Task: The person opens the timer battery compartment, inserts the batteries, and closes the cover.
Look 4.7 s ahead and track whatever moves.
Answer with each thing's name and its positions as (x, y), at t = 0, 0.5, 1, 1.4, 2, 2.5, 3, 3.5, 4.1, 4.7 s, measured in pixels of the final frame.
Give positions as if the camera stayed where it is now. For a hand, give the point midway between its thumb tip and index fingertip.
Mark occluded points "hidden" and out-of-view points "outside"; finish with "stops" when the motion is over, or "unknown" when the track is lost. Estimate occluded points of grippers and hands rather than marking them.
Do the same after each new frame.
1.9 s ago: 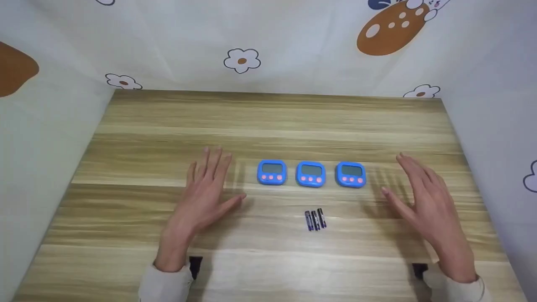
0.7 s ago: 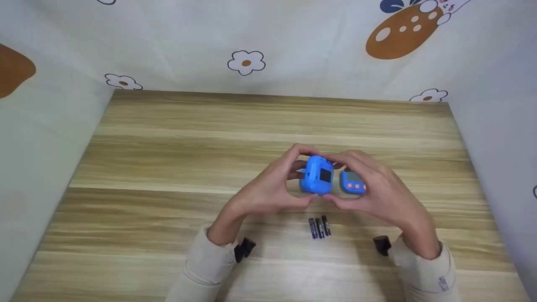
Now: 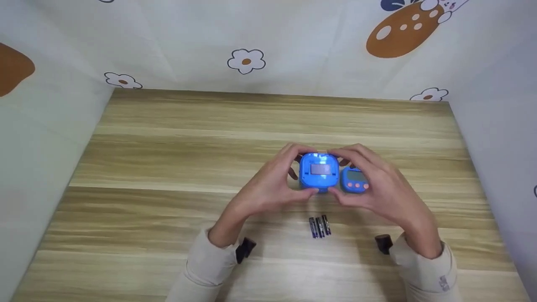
blue digital timer: (319, 170) (324, 160) (325, 167) (312, 174) (312, 176) (314, 177) (314, 180) (314, 178) (304, 167) (309, 171)
blue battery cover: (319, 182) (334, 167) (339, 170) (324, 174) (325, 177) (329, 178) (333, 180) (336, 177) (350, 218) (352, 220)
left hand: (313, 172) (311, 157) (315, 168) (314, 166) (316, 167) (319, 168) (322, 171) (322, 168) (304, 155) (310, 159)
right hand: (327, 175) (329, 163) (329, 173) (317, 179) (317, 181) (319, 183) (322, 185) (332, 182) (346, 223) (324, 227)

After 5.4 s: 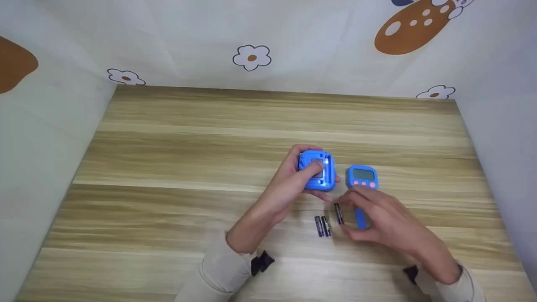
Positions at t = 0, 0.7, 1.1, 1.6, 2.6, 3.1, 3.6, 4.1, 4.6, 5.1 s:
blue battery cover: (360, 218) (360, 218) (360, 218) (360, 218) (360, 218) (361, 217) (361, 207) (340, 178) (337, 173) (337, 172)
black AAA battery: (338, 214) (335, 177) (336, 167) (338, 168) (330, 165) (332, 169) (331, 170) (334, 169) hidden hidden
left hand: (318, 158) (323, 162) (332, 167) (334, 167) (323, 164) (321, 162) (323, 162) (331, 169) (328, 165) (327, 163)
right hand: (338, 217) (333, 182) (336, 172) (340, 171) (347, 193) (356, 220) (356, 211) (338, 183) (334, 179) (337, 175)

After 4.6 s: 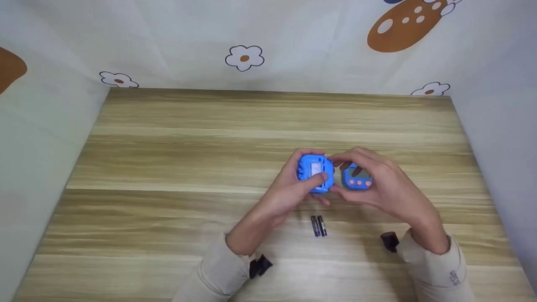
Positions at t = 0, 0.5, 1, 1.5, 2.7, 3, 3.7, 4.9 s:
blue digital timer: (315, 173) (315, 172) (316, 171) (317, 172) (323, 170) (322, 174) (320, 170) (275, 172)
blue battery cover: (330, 174) (328, 173) (329, 172) (328, 173) (325, 181) (324, 186) hidden hidden
left hand: (322, 165) (320, 163) (321, 163) (324, 167) (320, 176) (324, 178) (319, 171) (273, 174)
right hand: (328, 179) (330, 176) (334, 173) (334, 173) (334, 171) (330, 177) (330, 174) (283, 175)

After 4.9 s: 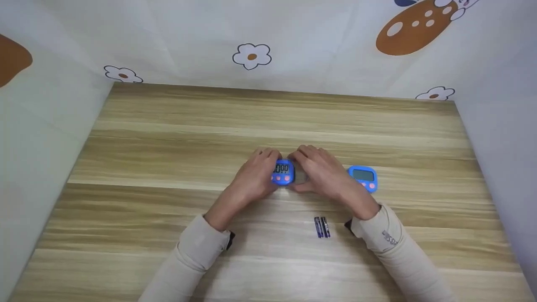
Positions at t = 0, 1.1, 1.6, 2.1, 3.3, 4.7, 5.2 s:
blue digital timer: (282, 172) (272, 167) stops
blue digital timer: hidden (324, 171) (331, 166) (339, 162) (334, 155) (338, 156) (333, 160)
blue battery cover: hidden hidden hidden hidden (323, 154) (352, 158) (348, 162)
left hand: (277, 174) (317, 174) (325, 170) (338, 168) (333, 158) stops
right hand: (287, 175) (331, 177) (339, 172) (335, 167) (342, 162) stops

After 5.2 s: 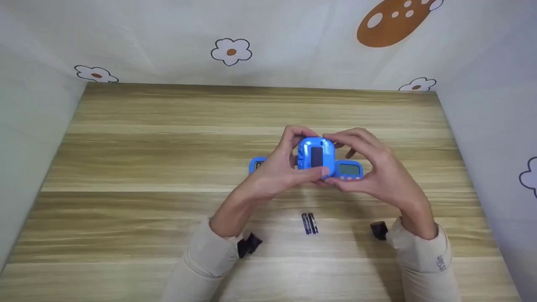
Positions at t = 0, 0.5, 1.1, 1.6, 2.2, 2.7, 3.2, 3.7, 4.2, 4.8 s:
blue digital timer: (316, 157) (310, 161) (309, 163) (302, 146) (305, 149) (305, 150) (308, 156) (309, 154) (313, 152) (308, 148)
blue battery cover: (331, 159) (326, 162) (326, 163) (342, 205) hidden hidden (345, 207) stops
black AAA battery: (313, 222) (313, 222) (313, 222) (313, 222) (313, 222) (315, 218) (322, 162) (320, 154) (324, 153) (318, 148)
left hand: (317, 155) (317, 153) (316, 152) (309, 146) (312, 150) (312, 148) (315, 148) (317, 151) (321, 154) (315, 148)
right hand: (324, 162) (317, 167) (326, 166) (343, 208) (316, 226) (315, 220) (325, 169) (326, 161) (327, 158) (321, 151)

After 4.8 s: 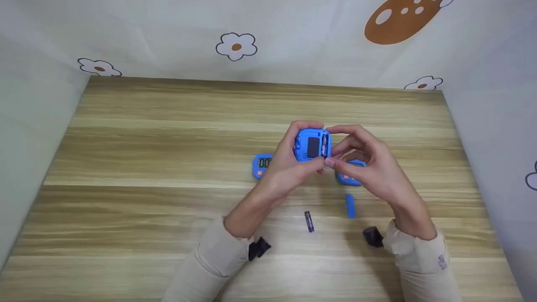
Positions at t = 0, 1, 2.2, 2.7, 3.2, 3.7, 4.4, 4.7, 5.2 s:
blue digital timer: (313, 145) (309, 143) (313, 148) (317, 149) (318, 150) (317, 143) (321, 144) (322, 147) (322, 153)
blue battery cover: (350, 206) (350, 205) (349, 186) (336, 148) (332, 149) (332, 145) (335, 146) (337, 149) (329, 163)
right hand: (327, 149) (348, 206) (348, 189) (337, 153) (333, 153) (337, 146) (340, 147) (340, 146) (336, 158)

